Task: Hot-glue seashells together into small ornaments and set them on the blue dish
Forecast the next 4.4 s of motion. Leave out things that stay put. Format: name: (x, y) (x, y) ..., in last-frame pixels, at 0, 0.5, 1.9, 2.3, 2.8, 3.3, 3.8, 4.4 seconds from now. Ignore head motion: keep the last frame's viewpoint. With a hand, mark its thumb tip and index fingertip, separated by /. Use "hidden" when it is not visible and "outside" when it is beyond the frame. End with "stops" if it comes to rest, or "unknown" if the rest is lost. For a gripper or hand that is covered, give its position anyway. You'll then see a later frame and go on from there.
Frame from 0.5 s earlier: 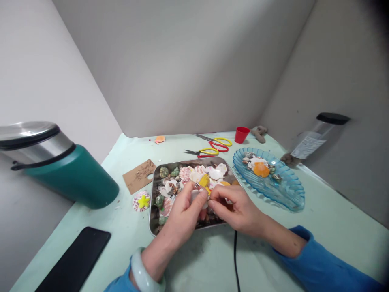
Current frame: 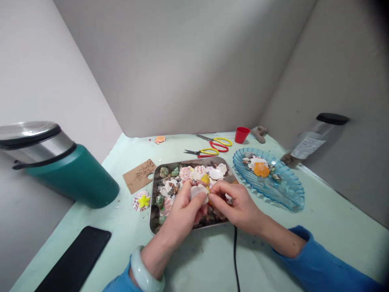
white seashell ornament: (198, 193) (180, 181) (180, 183) (180, 183) (180, 183) (181, 183) (179, 181) (174, 179)
yellow hot glue gun: (209, 187) (207, 195) (216, 189) stops
left hand: (208, 190)/(201, 194) (185, 177)/(184, 178) (185, 178)/(182, 184) (182, 179)/(182, 186) (180, 180)/(182, 185) (182, 178)/(183, 183) (179, 177)/(180, 180) (175, 175)/(176, 177)
right hand: (210, 196)/(216, 205) (208, 206)/(217, 197) (211, 207)/(204, 202) stops

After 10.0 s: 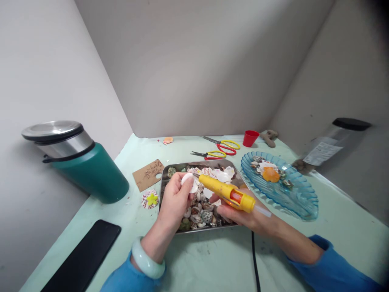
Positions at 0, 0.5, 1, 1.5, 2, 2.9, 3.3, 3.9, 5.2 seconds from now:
white seashell ornament: (190, 182) (188, 181) (188, 181) (182, 178) (182, 178) (186, 179) (184, 178) (194, 185) (204, 195)
yellow hot glue gun: (227, 193) (226, 193) (227, 192) (224, 194) (225, 195) (228, 194) (221, 187) (216, 197) (217, 188)
left hand: (195, 176)/(191, 180) (191, 176)/(189, 179) (189, 177)/(188, 180) (185, 174)/(184, 176) (187, 173)/(183, 176) (192, 174)/(188, 178) (189, 173)/(185, 178) (198, 178)/(191, 180) (200, 177)/(203, 184)
right hand: (217, 207)/(213, 205) (217, 207)/(212, 205) (218, 207)/(213, 204) (217, 211)/(211, 207) (217, 212)/(211, 208) (219, 209)/(213, 206) (218, 202)/(216, 194) (217, 198)/(219, 191) (218, 197)/(222, 210)

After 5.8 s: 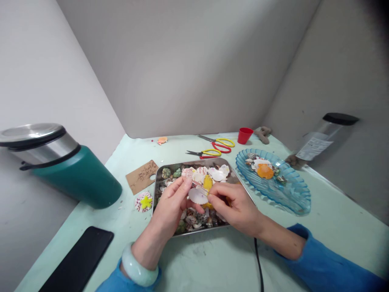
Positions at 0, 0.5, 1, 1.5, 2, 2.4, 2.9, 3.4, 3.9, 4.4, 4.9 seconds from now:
left hand: (195, 179)/(200, 189) (194, 181)/(199, 190) (197, 180)/(202, 186) (204, 189)/(204, 190) (205, 190)/(205, 190) (204, 190)/(201, 199) (204, 191)/(198, 200) (204, 191)/(199, 200) (204, 191)/(200, 200) stops

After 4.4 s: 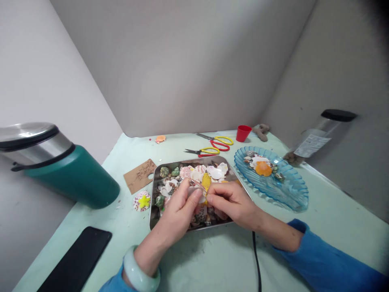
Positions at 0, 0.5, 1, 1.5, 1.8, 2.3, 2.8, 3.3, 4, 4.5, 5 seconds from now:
left hand: (202, 189)/(199, 197) (201, 190)/(199, 196) (202, 190)/(200, 197) (203, 190)/(198, 198) (202, 187)/(195, 195) (203, 188)/(196, 193) (203, 188)/(194, 198) (199, 183)/(199, 188) (199, 189)/(199, 175) (188, 177)/(198, 183) (204, 192)/(201, 189)
right hand: (207, 197)/(217, 209) (207, 197)/(217, 209) (208, 199)/(219, 211) (207, 198)/(219, 210) (206, 192)/(217, 207) (204, 192)/(213, 204) (204, 195)/(212, 207) (205, 193)/(212, 205) (208, 190)/(201, 182) (208, 187)/(210, 192) (207, 189)/(211, 196)

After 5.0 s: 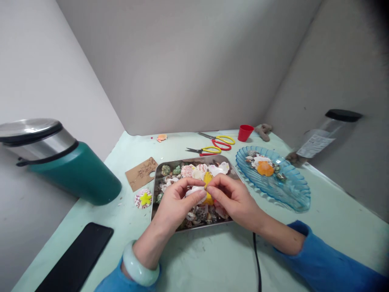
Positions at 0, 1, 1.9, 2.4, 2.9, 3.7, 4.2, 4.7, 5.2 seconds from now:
white seashell ornament: (196, 194) (199, 192) (200, 192) (197, 186) (198, 184) (203, 184) (196, 182) (198, 188) (200, 190)
left hand: (206, 190)/(203, 187) (198, 182)/(195, 185) (201, 183)/(200, 181) (199, 183)/(196, 188) (199, 181)/(196, 176) (209, 189)/(209, 178) (201, 183)/(201, 199) (200, 184)/(202, 201) (203, 186)/(198, 191)
right hand: (208, 187)/(212, 194) (209, 186)/(214, 194) (209, 187)/(211, 194) (207, 186)/(208, 185) (210, 184)/(211, 192) (209, 192)/(205, 189) (209, 198)/(198, 190) (210, 187)/(211, 192) (211, 187)/(214, 192)

